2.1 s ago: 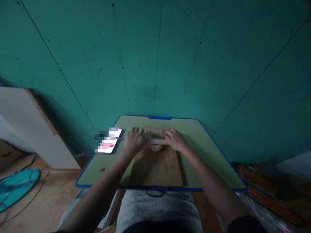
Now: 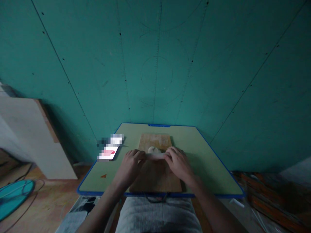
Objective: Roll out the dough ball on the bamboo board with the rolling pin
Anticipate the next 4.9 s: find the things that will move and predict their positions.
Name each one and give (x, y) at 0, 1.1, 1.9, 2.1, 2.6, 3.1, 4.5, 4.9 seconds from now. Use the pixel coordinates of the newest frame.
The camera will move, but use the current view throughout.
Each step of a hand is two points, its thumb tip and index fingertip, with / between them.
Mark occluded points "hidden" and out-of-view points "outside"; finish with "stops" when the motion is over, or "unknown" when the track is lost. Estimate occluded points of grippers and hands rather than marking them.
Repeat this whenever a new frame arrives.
wooden rolling pin: (155, 156) (153, 143) (153, 155) (153, 150) (154, 142) (154, 151) (154, 152) (155, 154)
right hand: (164, 156)/(165, 157) (162, 137)/(162, 137) (160, 153)/(161, 147) (159, 146)/(160, 143) (160, 138)/(160, 139) (160, 151)/(160, 146) (160, 153)/(160, 146) (161, 158)/(160, 148)

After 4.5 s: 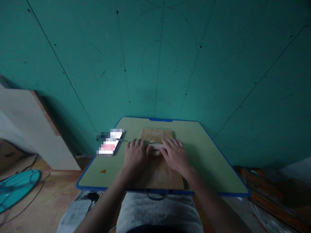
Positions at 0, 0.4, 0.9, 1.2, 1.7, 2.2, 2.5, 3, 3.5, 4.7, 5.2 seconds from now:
wooden rolling pin: (155, 147) (156, 149) (155, 143) (155, 148) (156, 147) (156, 138) (156, 144) (156, 150) (155, 139) (156, 139) (170, 132)
left hand: (150, 147)/(147, 146) (150, 151)/(147, 146) (149, 140)/(147, 142) (148, 151)/(146, 149) (149, 148)/(146, 138) (150, 135)/(145, 132) (149, 143)/(146, 137) (149, 155)/(145, 147) (150, 135)/(147, 136) (151, 137)/(148, 137) (154, 154)/(157, 148)
right hand: (161, 149)/(161, 141) (163, 154)/(162, 143) (161, 141)/(161, 138) (162, 154)/(163, 142) (161, 153)/(163, 141) (159, 137)/(162, 133) (161, 147)/(162, 138) (163, 158)/(163, 145) (159, 137)/(161, 133) (160, 139)/(161, 140) (177, 139)/(175, 142)

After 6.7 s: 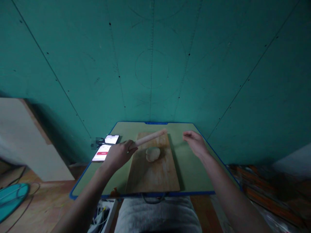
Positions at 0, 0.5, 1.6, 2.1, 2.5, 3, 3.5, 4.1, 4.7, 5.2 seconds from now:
wooden rolling pin: (146, 139) (152, 148) (152, 147) (153, 155) (153, 153) (152, 147) (153, 155) (152, 147) (172, 133) (173, 133)
pale piece of dough: (153, 154) (153, 154) (153, 154) (153, 154) (153, 154) (153, 154) (153, 154) (153, 154) (154, 150) (147, 150)
left hand: (135, 148)/(132, 148) (142, 151)/(134, 154) (141, 138)/(139, 139) (142, 152)/(140, 147) (146, 147)/(141, 144) (145, 139)/(142, 139) (145, 152)/(141, 146) (148, 141)/(145, 143) (159, 152)/(153, 148) (142, 146)/(145, 144)
right hand: (182, 136)/(183, 134) (179, 134)/(176, 134) (163, 135)/(163, 136) (166, 149)/(164, 151) (163, 144)/(162, 144) (163, 137)/(162, 138) (165, 150)/(163, 151) (159, 139)/(160, 141) (181, 134)/(179, 144) (182, 135)/(179, 146)

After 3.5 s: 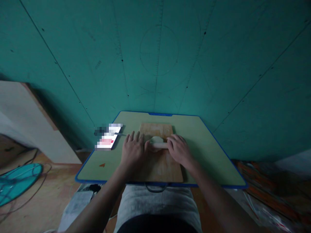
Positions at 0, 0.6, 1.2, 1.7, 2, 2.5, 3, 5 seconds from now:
wooden rolling pin: (156, 146) (156, 138) (177, 125) (178, 125) (174, 126) (168, 131) (164, 138) (158, 144)
pale piece of dough: (156, 144) (156, 144) (157, 141) (150, 141) (156, 145) (157, 146) (159, 144) (159, 144)
left hand: (148, 142)/(144, 136) (151, 131)/(148, 134) (162, 144)/(156, 139) (145, 136)/(148, 134) (146, 140)/(147, 136) (149, 147)/(144, 141) (145, 135)/(141, 130) unknown
right hand: (168, 141)/(166, 142) (163, 130)/(164, 132) (187, 126)/(183, 137) (188, 128)/(183, 138) (183, 129)/(179, 138) (180, 129)/(181, 137) (177, 134)/(179, 142) (169, 137)/(169, 139)

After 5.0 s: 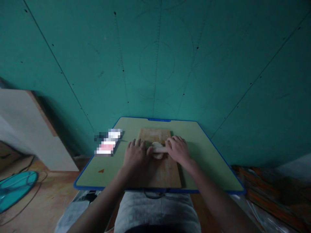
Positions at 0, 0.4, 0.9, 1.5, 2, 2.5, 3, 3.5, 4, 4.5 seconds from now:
wooden rolling pin: (157, 150) (157, 141) (157, 142) (157, 152) (157, 143) (157, 143) (156, 152) (157, 143) (157, 144) (157, 153)
right hand: (167, 142)/(168, 144) (168, 131)/(168, 134) (166, 135)/(167, 135) (167, 152)/(167, 153) (166, 135)/(166, 137) (168, 139)/(167, 140) (167, 153)/(166, 144) (166, 138)/(165, 134) (166, 141)/(164, 140) (168, 159)/(167, 148)

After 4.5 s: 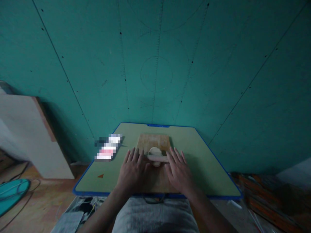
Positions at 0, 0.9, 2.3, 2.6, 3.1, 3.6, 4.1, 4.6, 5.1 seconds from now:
wooden rolling pin: (155, 159) (155, 148) (154, 148) (155, 148) (156, 149) (155, 149) (155, 156) (155, 155) (153, 147)
left hand: (148, 165)/(144, 153) (154, 146)/(152, 146) (149, 144)/(149, 145) (149, 144)/(148, 144) (150, 147)/(147, 149) (150, 144)/(148, 146) (150, 158)/(148, 156) (150, 154)/(146, 153) (147, 141)/(144, 142)
right hand: (167, 165)/(166, 153) (158, 145)/(158, 141) (160, 144)/(159, 142) (160, 142)/(160, 141) (163, 141)/(165, 146) (161, 142)/(162, 147) (159, 161)/(159, 152) (160, 155)/(160, 146) (157, 139)/(158, 138)

